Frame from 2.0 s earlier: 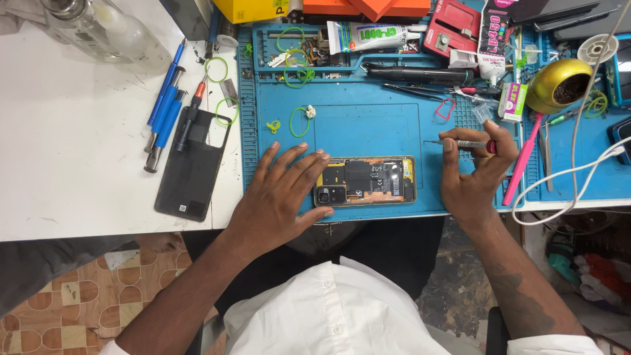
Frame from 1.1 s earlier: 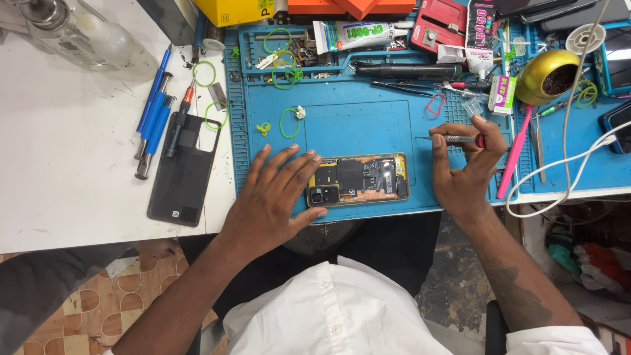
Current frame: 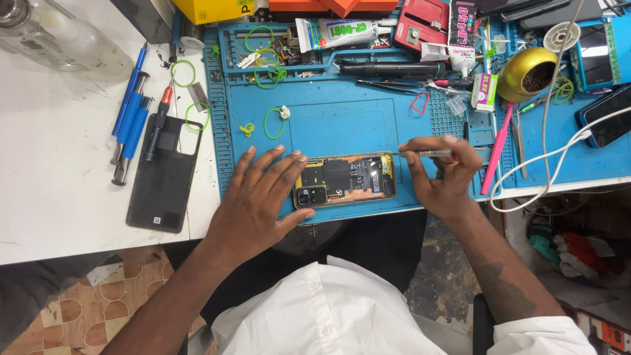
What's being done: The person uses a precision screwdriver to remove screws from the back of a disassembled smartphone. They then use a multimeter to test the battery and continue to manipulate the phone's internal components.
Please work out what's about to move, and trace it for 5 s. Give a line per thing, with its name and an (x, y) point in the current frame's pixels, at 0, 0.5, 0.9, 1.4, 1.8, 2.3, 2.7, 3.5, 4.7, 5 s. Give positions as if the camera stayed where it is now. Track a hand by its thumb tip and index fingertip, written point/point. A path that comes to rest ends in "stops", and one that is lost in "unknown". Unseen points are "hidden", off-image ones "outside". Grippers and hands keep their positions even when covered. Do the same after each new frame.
precision screwdriver with red cap: (430, 154) (419, 143) (415, 140) (409, 143) (416, 143) (410, 143) (413, 139) (395, 138) (368, 142) (363, 142)
left hand: (313, 217)/(302, 159) (312, 216)/(300, 160) (311, 218)/(297, 160) (310, 219)/(297, 161) (310, 220)/(297, 161) (313, 217)/(295, 159) (293, 189)/(288, 165) (306, 195)/(302, 173) (272, 169)/(267, 158) (267, 170)/(268, 152)
right hand: (408, 152)/(440, 140) (398, 157)/(428, 135) (401, 150)/(419, 126) (400, 155)/(417, 137) (410, 136)/(428, 130) (402, 154)/(416, 135) (410, 148)/(421, 128) (378, 147)/(402, 120) (356, 147)/(372, 121) (353, 145)/(365, 123)

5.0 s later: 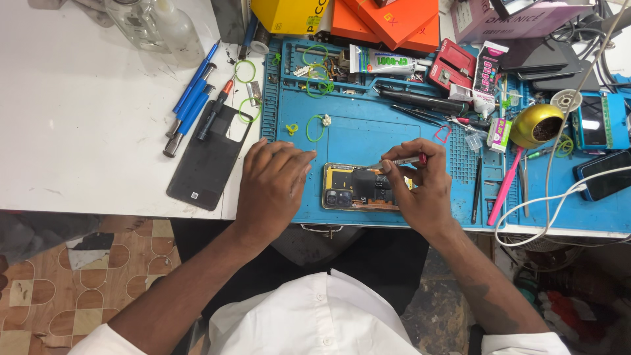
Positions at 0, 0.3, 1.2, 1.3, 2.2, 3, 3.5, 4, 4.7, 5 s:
precision screwdriver with red cap: (400, 162) (398, 162) (382, 168) (382, 168) hidden (365, 166) stops
left hand: (308, 171)/(313, 155) (315, 182)/(314, 159) (310, 183)/(328, 163) (304, 179)/(326, 161) (336, 220)/(336, 163) (332, 217)/(330, 162) (333, 215)/(330, 162) (335, 216)/(330, 162) (333, 204)/(327, 172) (333, 205)/(327, 172)
right hand: (389, 163)/(406, 146) (386, 164)/(403, 146) (375, 173)/(388, 153) (375, 174)/(386, 153) (365, 198)/(357, 187) (366, 182)/(370, 165) (369, 170)/(379, 154) (364, 176)/(370, 154) (369, 171)/(377, 148) (370, 169)/(378, 148)

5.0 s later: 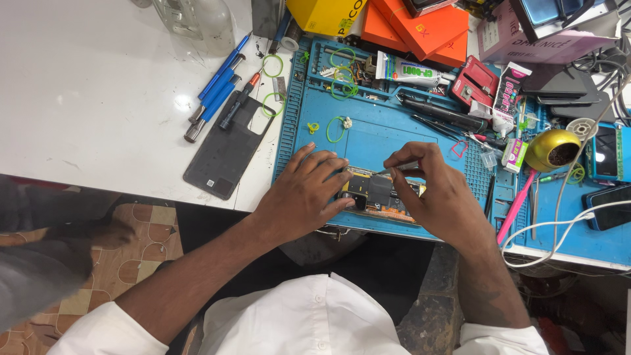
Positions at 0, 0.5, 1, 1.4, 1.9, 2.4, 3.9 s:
precision screwdriver with red cap: (394, 170) (395, 158) (386, 163) (384, 162) (378, 167) (371, 172) (378, 165)
left hand: (350, 207)/(347, 174) (330, 174)/(327, 167) (354, 217)/(351, 163) (349, 218)/(353, 158) stops
right hand: (394, 174)/(405, 154) (389, 162)/(404, 141) (379, 170)/(391, 148) (375, 159)/(396, 149) (376, 185)/(371, 168) (369, 182)/(372, 169) (377, 173)/(389, 163)

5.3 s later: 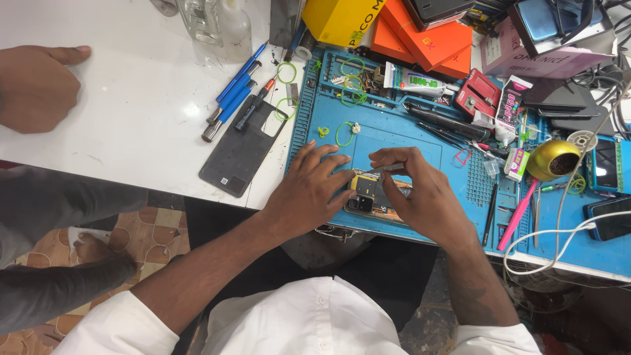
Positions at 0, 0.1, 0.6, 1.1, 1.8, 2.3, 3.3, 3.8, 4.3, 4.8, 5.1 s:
left hand: (351, 198)/(350, 175) (351, 198)/(350, 175) (351, 199)/(350, 176) (351, 198)/(350, 174) (351, 197)/(350, 168) (340, 175)/(335, 169) (355, 218)/(357, 153) stops
right hand: (383, 178)/(384, 157) (383, 177)/(383, 156) (382, 176)/(384, 155) (378, 178)/(390, 157) (388, 175)/(393, 157) (383, 170)/(397, 153) (369, 184)/(384, 166) (377, 165)/(393, 151) (370, 180)/(387, 165) (374, 173)/(385, 158) (370, 183)/(385, 159)

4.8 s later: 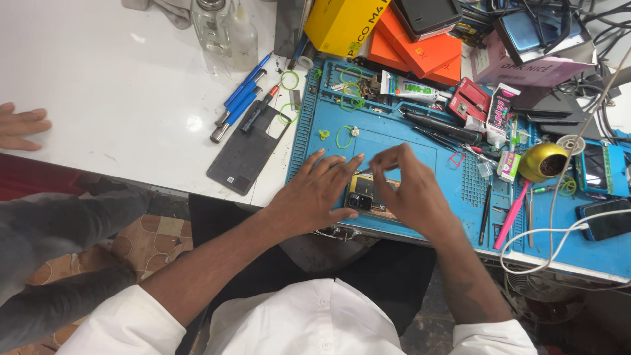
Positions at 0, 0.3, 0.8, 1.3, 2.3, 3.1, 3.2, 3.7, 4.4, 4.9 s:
precision screwdriver with red cap: (379, 169) (379, 167) (385, 166) (379, 167) (481, 190) (504, 265) (505, 265) (499, 264) (497, 262) (492, 261)
black camera lens cover: (360, 201) (360, 201) (360, 201) (360, 201) (360, 201) (359, 206) (359, 206) (359, 207) (358, 208) (356, 213)
left hand: (354, 219)/(357, 155) (355, 218)/(357, 154) (356, 197)/(357, 158) (342, 174)/(335, 167) (367, 220)/(371, 191) (364, 218)/(375, 199) (363, 219)/(376, 199) (362, 219)/(375, 202) (356, 221)/(372, 200) (355, 213)/(361, 207)
right hand: (373, 172)/(384, 158) (370, 182)/(384, 159) (380, 174)/(384, 159) (387, 170)/(393, 154) (477, 189)/(493, 164) (510, 262)/(535, 252) (510, 262)/(534, 251) (504, 260)/(528, 247) (502, 258)/(526, 245) (497, 257)/(519, 243)

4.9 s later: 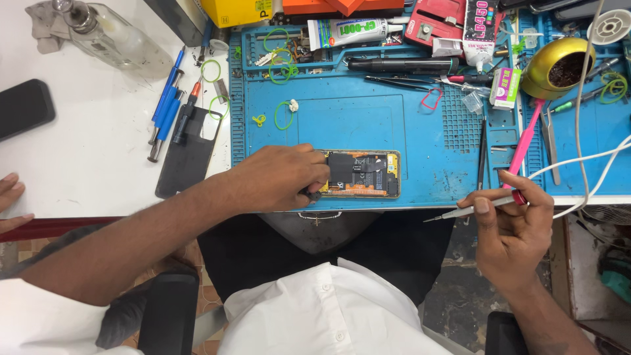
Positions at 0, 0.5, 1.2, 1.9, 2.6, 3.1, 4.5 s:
precision screwdriver with red cap: (475, 208) (477, 206) (473, 205) (464, 193) (345, 177) (328, 181) (319, 185)
black camera lens cover: (314, 193) (308, 193) (284, 164) (260, 136) (250, 140) stops
left hand: (304, 196)/(304, 191) (294, 208)/(297, 189) (285, 188)/(286, 177) (256, 151)/(248, 147) (305, 202)/(294, 147) (304, 203)/(291, 146) (304, 202)/(287, 148)
right hand: (480, 202)/(505, 179) (482, 199)/(508, 181) (479, 198)/(505, 181) (462, 191)/(490, 164) (340, 183)/(338, 153) (328, 189)/(325, 168) (323, 197)/(321, 181)

